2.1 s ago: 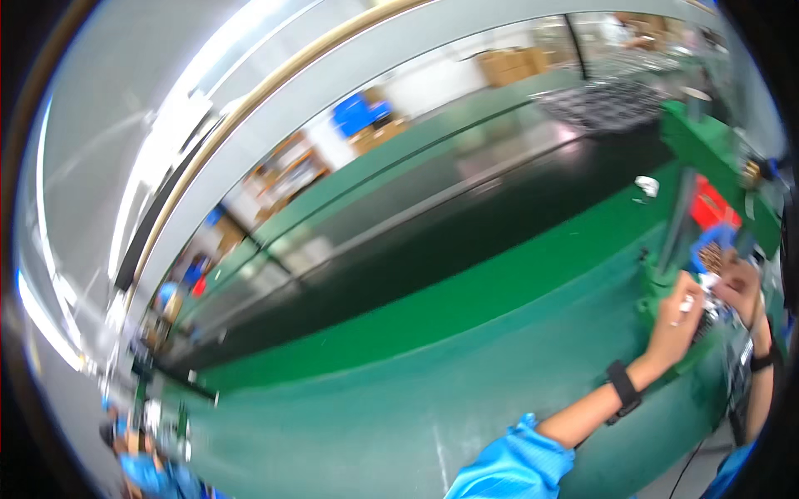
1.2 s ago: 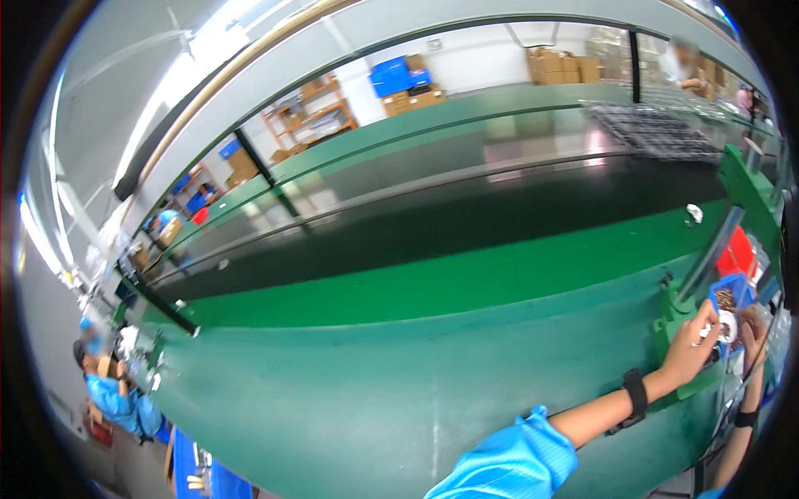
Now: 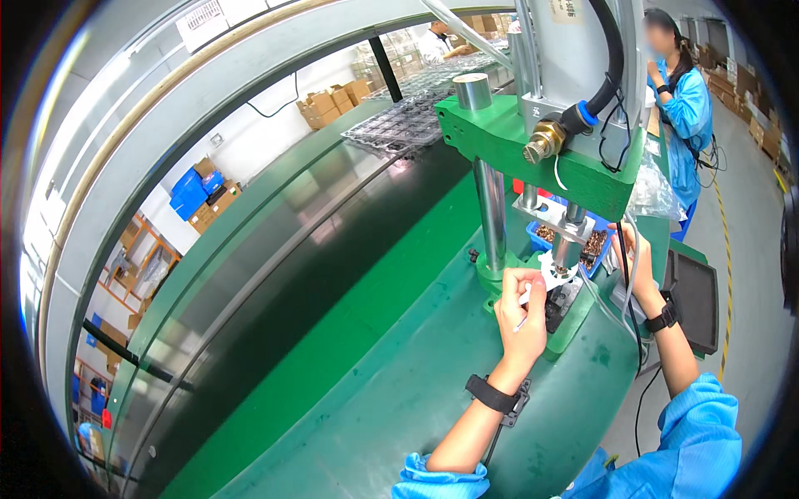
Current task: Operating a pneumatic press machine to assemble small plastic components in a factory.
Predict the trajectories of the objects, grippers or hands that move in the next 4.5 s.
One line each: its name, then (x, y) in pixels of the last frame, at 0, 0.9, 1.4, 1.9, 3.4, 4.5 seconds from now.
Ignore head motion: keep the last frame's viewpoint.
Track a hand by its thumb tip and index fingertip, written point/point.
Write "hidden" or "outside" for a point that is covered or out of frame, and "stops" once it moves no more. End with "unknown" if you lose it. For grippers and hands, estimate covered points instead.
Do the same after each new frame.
right hand: (613, 239)/(613, 228) (574, 253)/(575, 242) (572, 251)/(576, 247) (571, 237)/(577, 232) (573, 231)/(578, 225) (574, 227)/(580, 221)

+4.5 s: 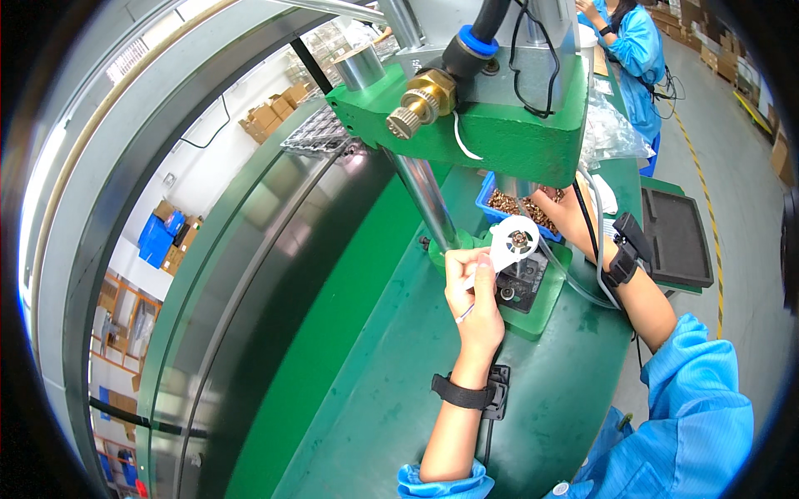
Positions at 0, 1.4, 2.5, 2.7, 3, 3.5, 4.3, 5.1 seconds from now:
white plastic housing with wire: (512, 242) (417, 292) (329, 286) (329, 286) (329, 286) (329, 286) (329, 286) hidden
white plastic housing with wire: outside outside outside outside (163, 394) (155, 392) (129, 382) (480, 259)
left hand: (484, 254)/(484, 261) (395, 266)/(403, 269) (221, 433)/(205, 422) (223, 434)/(213, 416) (230, 424)/(222, 413) (214, 394)/(201, 388) (250, 402)/(226, 383) (507, 269)/(476, 239)
right hand: (531, 189)/(536, 181) (540, 180)/(543, 179) (571, 170)/(568, 163) (572, 170)/(570, 165) (570, 169)/(568, 162) (577, 170)/(576, 161) (575, 172)/(576, 163) (661, 203)/(662, 198)

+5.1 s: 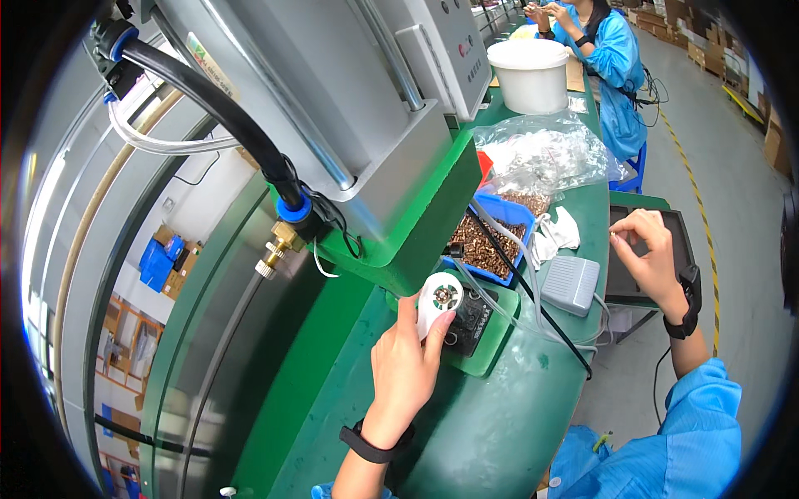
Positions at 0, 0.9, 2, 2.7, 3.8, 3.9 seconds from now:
left hand: (446, 319)/(420, 291) (457, 318)/(423, 314) (453, 316)/(428, 305) (456, 316)/(428, 306) (431, 311)/(430, 309) (427, 307)/(428, 307)
right hand: (619, 238)/(619, 233) (554, 262)/(555, 259) (461, 291)/(457, 286) (474, 286)/(455, 262) (479, 261)/(480, 254) (477, 260)/(477, 254)

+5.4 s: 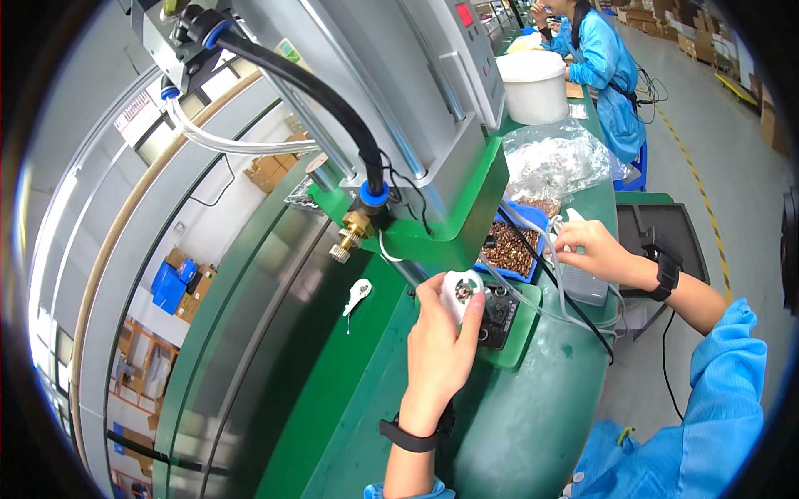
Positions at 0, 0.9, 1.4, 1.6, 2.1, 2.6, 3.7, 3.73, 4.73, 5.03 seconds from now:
white plastic housing with wire: (462, 293) (478, 296) (480, 298) (483, 296) (487, 293) (489, 289) (486, 288) (489, 287) (361, 345) (376, 321)
left hand: (477, 296)/(444, 283) (503, 294)/(464, 286) (488, 307)/(460, 303) (485, 306)/(462, 307) (485, 306)/(464, 305) (484, 306)/(463, 305) (484, 304)/(462, 306) (485, 303)/(464, 304) (349, 362)/(330, 358) (316, 383)/(295, 376)
right hand: (559, 258)/(552, 251) (558, 258)/(553, 250) (556, 254)/(552, 247) (548, 236)/(543, 231) (493, 278)/(489, 272) (504, 278)/(492, 265) (521, 260)/(525, 252) (521, 259)/(525, 251) (519, 244)/(514, 235) (536, 238)/(535, 229)

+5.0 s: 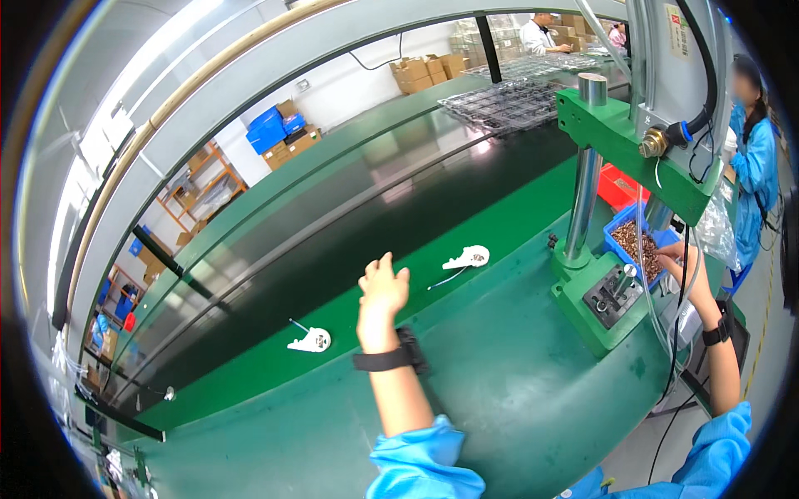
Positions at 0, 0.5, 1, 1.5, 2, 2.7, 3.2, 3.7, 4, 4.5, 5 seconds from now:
white plastic housing with wire: (313, 339) (336, 335) (668, 246) (661, 252) (656, 253) (651, 257) (660, 252) (658, 252) (654, 252) (657, 252) (663, 258)
left hand: (405, 271)/(385, 254) (330, 326)/(325, 335) (630, 269)/(612, 248) (632, 281)/(613, 254) (620, 287)/(591, 268) (621, 284)/(598, 261) (620, 283)/(600, 256) (619, 283)/(600, 257) (619, 283)/(601, 258) stops
right hand: (663, 258)/(664, 251) (658, 274)/(658, 267) (678, 301)/(679, 293) (666, 297)/(668, 289) (662, 293)/(664, 286) (669, 279)/(668, 270) (641, 264)/(635, 256) (624, 273)/(616, 262) (662, 250)/(653, 234) (673, 268)/(678, 258) (679, 263)/(685, 258)

